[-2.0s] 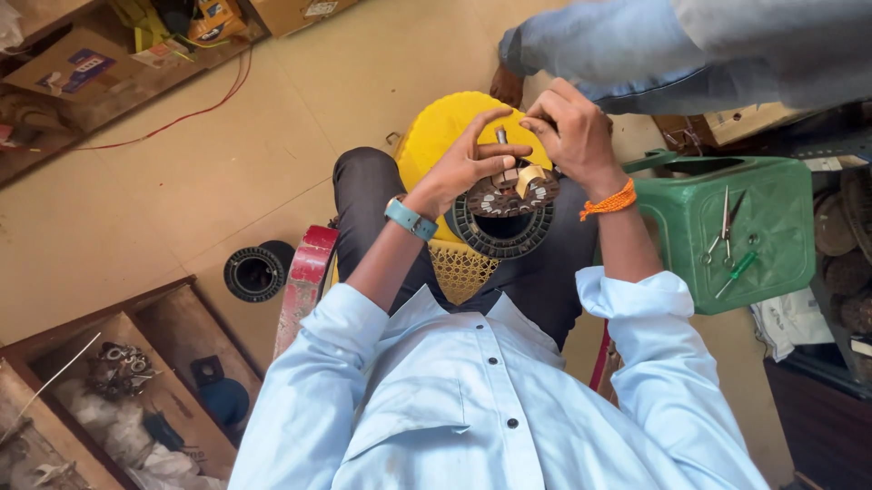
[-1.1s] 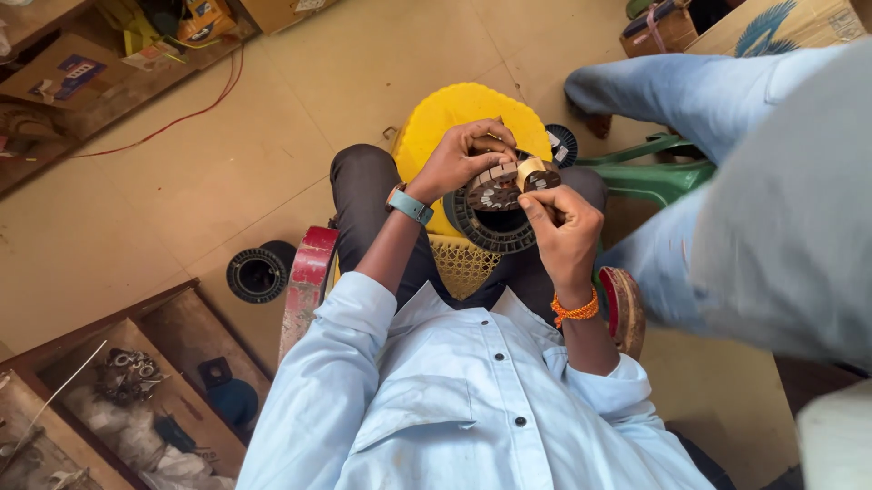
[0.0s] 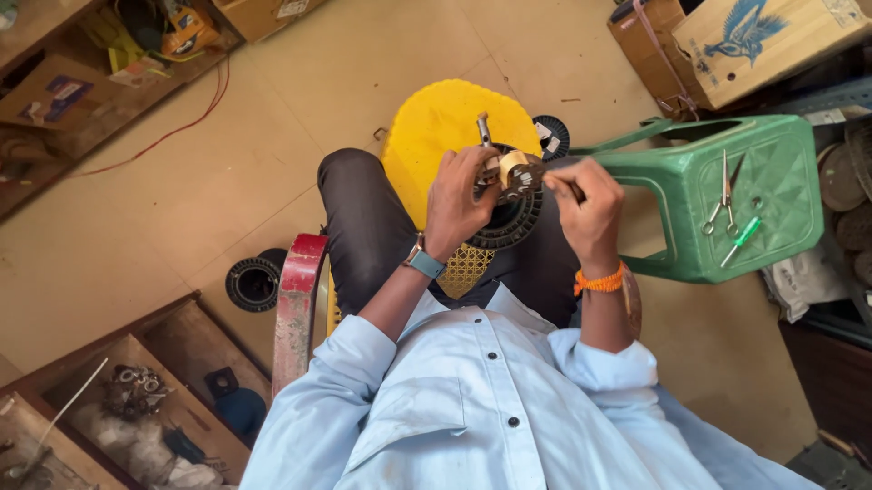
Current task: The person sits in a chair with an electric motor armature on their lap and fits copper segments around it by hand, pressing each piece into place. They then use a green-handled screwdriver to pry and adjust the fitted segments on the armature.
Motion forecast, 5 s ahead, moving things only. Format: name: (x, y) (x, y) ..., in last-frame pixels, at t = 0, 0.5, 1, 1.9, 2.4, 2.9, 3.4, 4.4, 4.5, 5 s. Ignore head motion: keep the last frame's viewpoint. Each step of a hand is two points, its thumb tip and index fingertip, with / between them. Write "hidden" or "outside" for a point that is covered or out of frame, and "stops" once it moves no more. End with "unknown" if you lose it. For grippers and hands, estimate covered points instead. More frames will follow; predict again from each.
round metal motor armature with shaft: (510, 177) (505, 180) (507, 181) (503, 180) (492, 181) (483, 185) (469, 179) stops
left hand: (497, 187)/(495, 156) (496, 192)/(490, 162) (477, 138)/(492, 131) (501, 152)/(504, 136) (495, 189)/(482, 155) (489, 198)/(472, 164) (452, 189)/(444, 161) (453, 184)/(447, 150) (450, 185)/(444, 150) (453, 192)/(448, 148)
right hand: (548, 175)/(556, 177) (511, 145)/(521, 139) (495, 127)/(507, 116) (504, 224)/(512, 233) (486, 225)/(493, 226) (495, 221)/(505, 212) (464, 190)/(479, 180) (460, 183)/(469, 179) (460, 187)/(472, 178) (467, 185)/(473, 184)

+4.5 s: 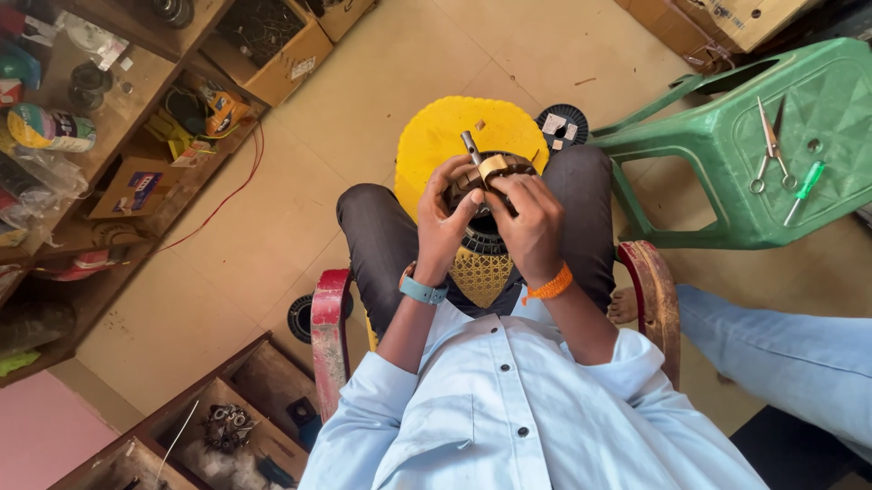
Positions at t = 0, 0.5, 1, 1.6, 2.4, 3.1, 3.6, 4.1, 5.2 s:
round metal motor armature with shaft: (490, 180) (496, 179) (495, 181) (460, 198) (478, 194) (492, 189) (498, 183) (516, 179) (514, 186)
left hand: (479, 192)/(467, 159) (483, 198)/(470, 157) (489, 199)/(463, 152) (451, 209)/(436, 185) (479, 201)/(445, 156) (485, 195)/(481, 165) (496, 193)/(491, 156) (511, 193)/(507, 151) (496, 171)/(500, 145)
right hand: (487, 192)/(497, 181) (495, 189)/(499, 187) (506, 205)/(513, 196) (486, 228)/(489, 224) (487, 173)/(496, 162) (497, 230)/(497, 219) (546, 184)/(549, 187) (514, 141)/(521, 134) (522, 192)/(532, 193)

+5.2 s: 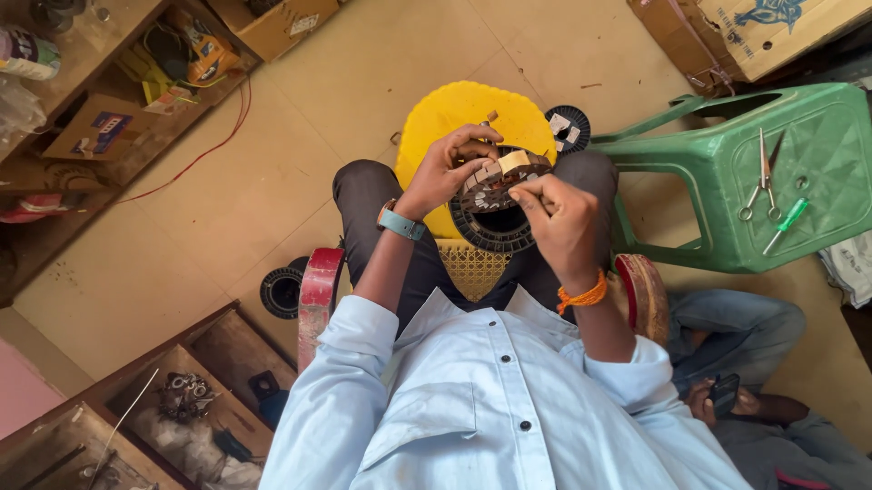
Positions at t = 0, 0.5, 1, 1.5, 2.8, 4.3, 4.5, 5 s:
round metal motor armature with shaft: (505, 181) (503, 168) (503, 173) (504, 171) (511, 174) (522, 169) (521, 177) (512, 177)
left hand: (490, 163)/(497, 138) (487, 143)/(489, 128) (500, 189)/(489, 143) (501, 183)/(488, 153) (497, 149)/(502, 125) (515, 184)/(504, 150) (494, 140)/(505, 123) (499, 156)/(524, 146)
right hand: (515, 189)/(524, 191) (504, 176)/(507, 180) (506, 225)/(507, 230) (537, 148)/(546, 149) (522, 177)/(531, 185) (525, 135)/(530, 122) (518, 136)/(518, 129) (537, 134)/(535, 132)

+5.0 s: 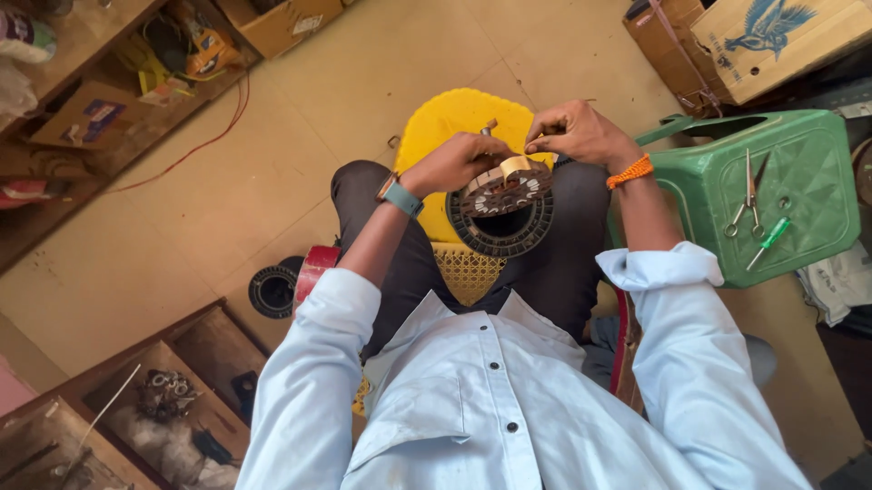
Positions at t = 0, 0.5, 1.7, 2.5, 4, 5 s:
left hand: (493, 165)/(518, 156) (465, 170)/(501, 140) (505, 181)/(483, 152) (512, 192)/(500, 150) (512, 188)/(494, 157) (506, 186)/(503, 155)
right hand: (531, 146)/(529, 144) (515, 192)/(523, 193) (592, 198)/(593, 195) (501, 114)/(500, 109) (544, 227)/(544, 233) (495, 139)/(503, 128)

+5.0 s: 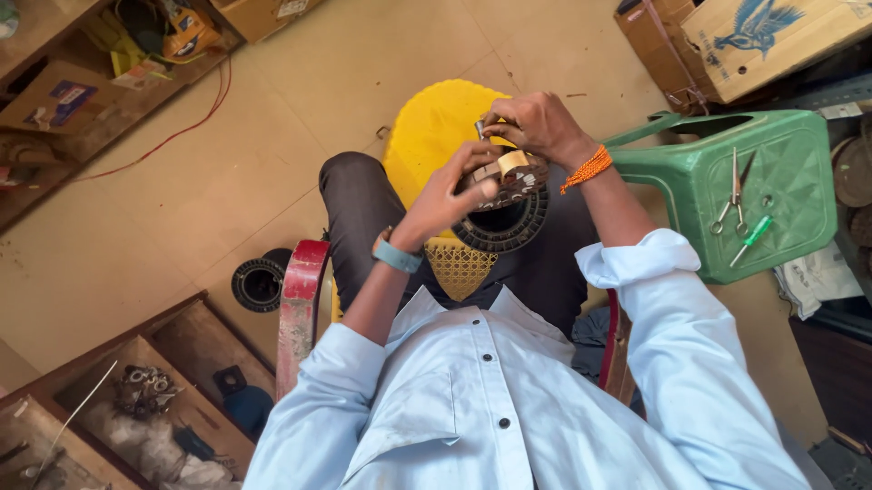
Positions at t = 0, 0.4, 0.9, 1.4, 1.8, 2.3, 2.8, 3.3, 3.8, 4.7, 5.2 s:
left hand: (496, 180)/(493, 148) (493, 158)/(494, 139) (490, 155)/(498, 153) (507, 181)/(491, 151) (503, 179)/(491, 151) (517, 181)/(503, 159) (488, 142)/(490, 123) (498, 146)/(503, 143) (491, 167)/(493, 152) (502, 181)/(493, 153) (512, 184)/(502, 155)
right hand: (485, 131)/(493, 120) (504, 142)/(519, 140) (506, 211)/(510, 221) (520, 217)/(522, 224) (557, 152)/(567, 153) (526, 126)/(535, 118) (495, 130)/(498, 118) (521, 164)/(534, 162) (518, 173)/(521, 179) (550, 146)/(562, 150) (523, 115)/(539, 110)

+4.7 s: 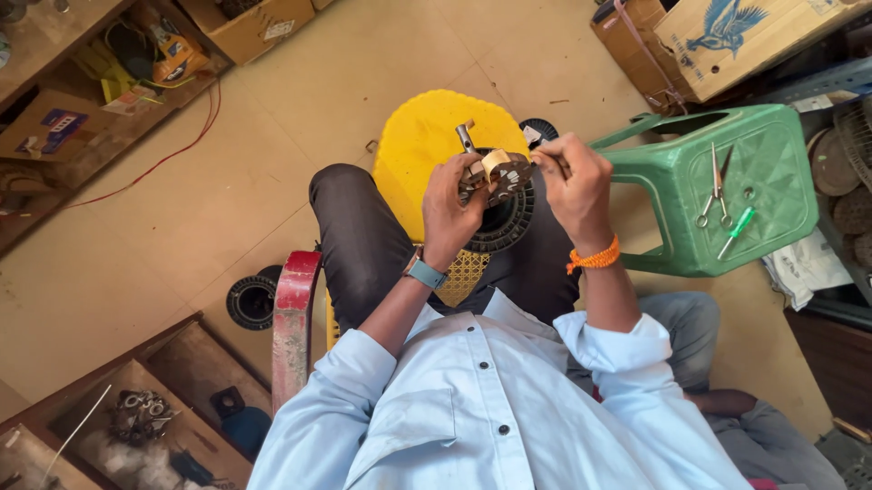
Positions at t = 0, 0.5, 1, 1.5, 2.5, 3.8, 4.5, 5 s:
left hand: (491, 188)/(480, 161) (501, 191)/(489, 162) (487, 155)/(483, 124) (477, 154)/(482, 148) (491, 179)/(482, 152) (479, 155)/(479, 153) (474, 154)/(477, 149) (471, 166)/(468, 145)
right hand: (535, 152)/(547, 155) (508, 123)/(523, 118) (485, 119)/(498, 110) (499, 194)/(512, 200) (536, 122)/(558, 126) (463, 113)/(478, 107) (500, 223)/(505, 230) (495, 245)/(497, 250)

